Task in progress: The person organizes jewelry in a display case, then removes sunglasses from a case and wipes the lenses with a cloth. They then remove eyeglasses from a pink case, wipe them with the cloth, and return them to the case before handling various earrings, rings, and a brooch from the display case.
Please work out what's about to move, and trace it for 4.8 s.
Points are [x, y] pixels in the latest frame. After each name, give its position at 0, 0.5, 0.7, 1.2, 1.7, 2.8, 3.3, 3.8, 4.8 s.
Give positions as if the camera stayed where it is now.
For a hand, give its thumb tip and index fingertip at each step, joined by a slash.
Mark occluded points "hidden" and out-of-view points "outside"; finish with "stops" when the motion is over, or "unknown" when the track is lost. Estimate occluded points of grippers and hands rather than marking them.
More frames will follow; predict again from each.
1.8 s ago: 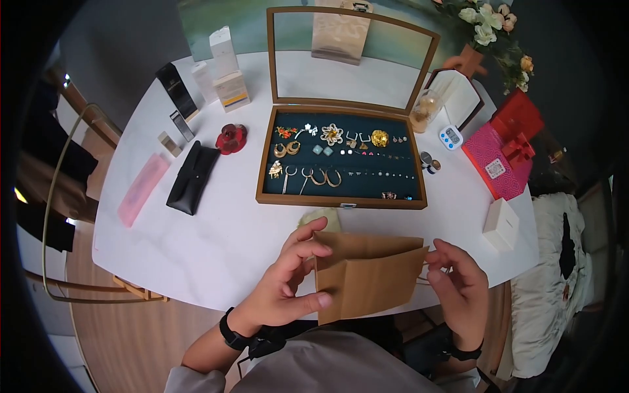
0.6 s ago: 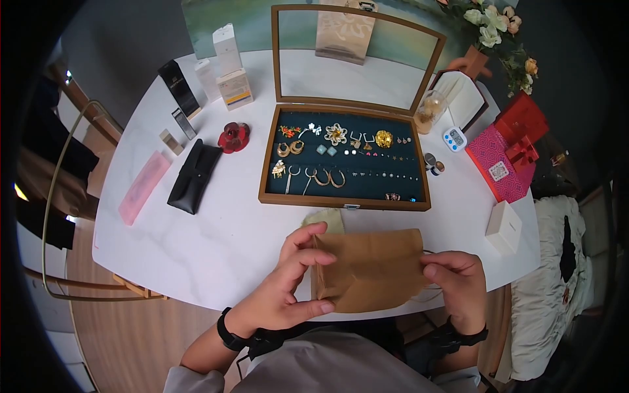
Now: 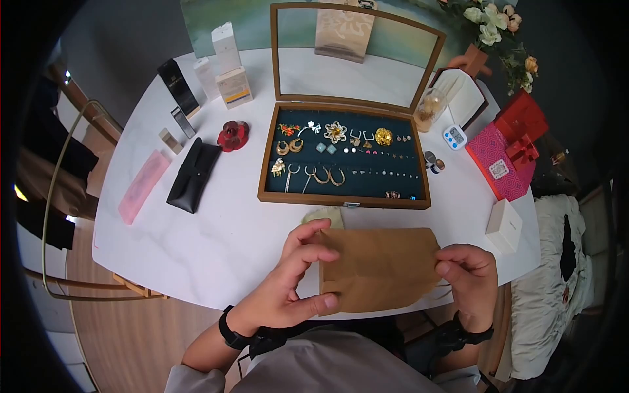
brown paper gift bag: [378, 270] [377, 279] [378, 282] [380, 285] [378, 285] [343, 249] [335, 250] [338, 257] [361, 254]
left hand: [334, 302]/[338, 258] [347, 297]/[352, 265] [347, 298]/[354, 273] [344, 283]/[351, 274] [341, 268]/[349, 268] [280, 218]/[304, 220] [276, 215]/[297, 216] [283, 219]/[302, 221] [330, 318]/[299, 213]
right hand: [436, 270]/[437, 251] [425, 283]/[426, 256] [428, 284]/[429, 256] [429, 278]/[427, 254] [429, 271]/[425, 261] [396, 281]/[405, 266] [399, 286]/[406, 278] [382, 301]/[376, 288] [416, 275]/[402, 270]

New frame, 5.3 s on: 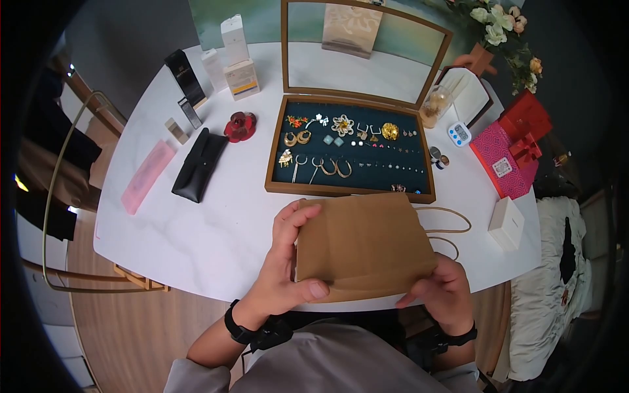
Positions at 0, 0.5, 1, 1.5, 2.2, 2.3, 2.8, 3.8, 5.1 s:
brown paper gift bag: [364, 247] [364, 249] [361, 245] [338, 248] [346, 245] [348, 243] [481, 133] [419, 22] [412, 68]
left hand: [331, 297]/[315, 204] [319, 281]/[314, 209] [311, 261]/[315, 209] [255, 227]/[311, 206] [267, 213]/[336, 216] [269, 212]/[338, 217] [250, 181]/[329, 192] [180, 169]/[225, 155] [199, 163]/[230, 152]
right hand: [417, 277]/[405, 264] [407, 283]/[410, 262] [400, 271]/[408, 264] [497, 270]/[500, 231] [458, 251]/[470, 213] [459, 243]/[465, 213] [544, 41]/[531, 38] outside [479, 46]/[478, 45]

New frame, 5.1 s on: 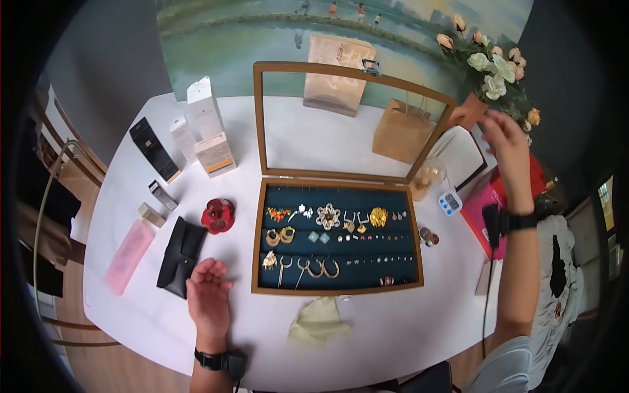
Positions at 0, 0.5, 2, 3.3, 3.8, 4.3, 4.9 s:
left hand: [181, 279]/[211, 262] [237, 278]/[240, 256] [256, 259]/[252, 235] [309, 241]/[311, 230] [313, 241]/[314, 229] [319, 242]/[323, 233] [319, 237]/[322, 229]
right hand: [487, 124]/[484, 117] [441, 274]/[435, 268] [420, 261]/[419, 252] stops

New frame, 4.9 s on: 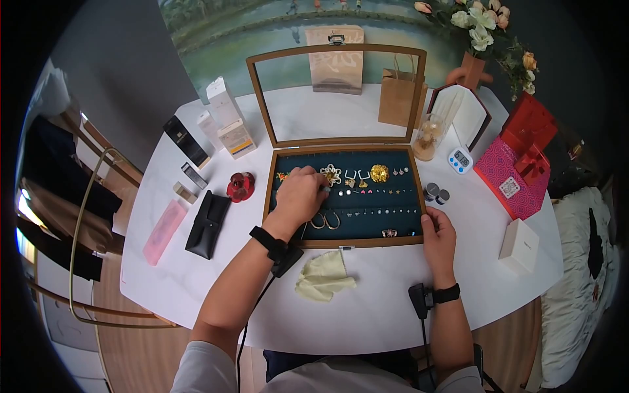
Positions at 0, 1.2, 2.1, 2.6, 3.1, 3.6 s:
pale blue square earring: [327, 191] [326, 190] [319, 212] [324, 241] [313, 241] [342, 188]
left hand: [323, 194]/[325, 187] [322, 194]/[323, 188] [317, 218]/[314, 213] [313, 250]/[310, 246] [305, 248]/[296, 243] [290, 229]/[288, 226]
right hand: [425, 216]/[427, 209] [424, 217]/[426, 209] [431, 217]/[433, 208] [324, 252]/[320, 235] [314, 248]/[309, 234] [340, 193]/[335, 180]

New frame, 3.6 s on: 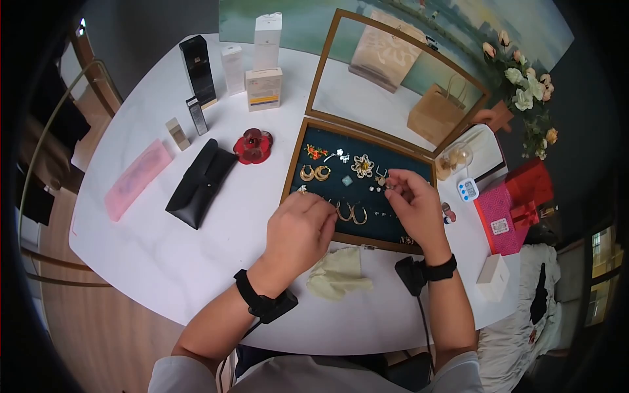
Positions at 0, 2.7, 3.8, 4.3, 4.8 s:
pale blue square earring: [388, 187] [358, 186] hidden hidden hidden
pale blue square earring: [347, 181] [347, 181] [334, 176] stops
left hand: [331, 218]/[332, 215] [310, 199]/[309, 199] stops
right hand: [389, 192]/[388, 178] [361, 190]/[365, 183] [338, 179]/[341, 171] stops

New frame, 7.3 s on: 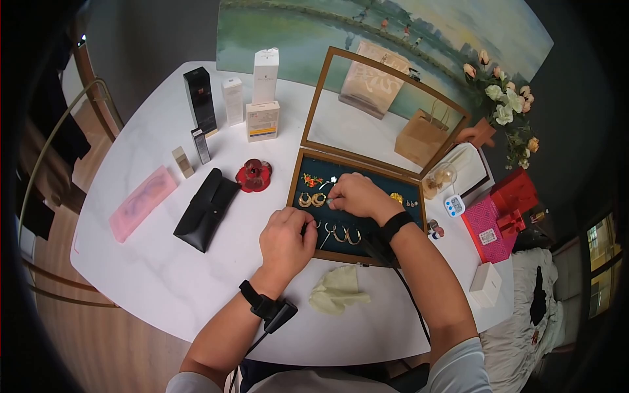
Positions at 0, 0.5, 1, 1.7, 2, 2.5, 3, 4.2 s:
right hand: [333, 207]/[334, 201] [334, 204]/[334, 197] [334, 198]/[336, 198] [331, 203]/[336, 202] [332, 202]/[336, 201] [345, 201]/[346, 196] [342, 208]/[345, 202] [324, 204]/[326, 193]

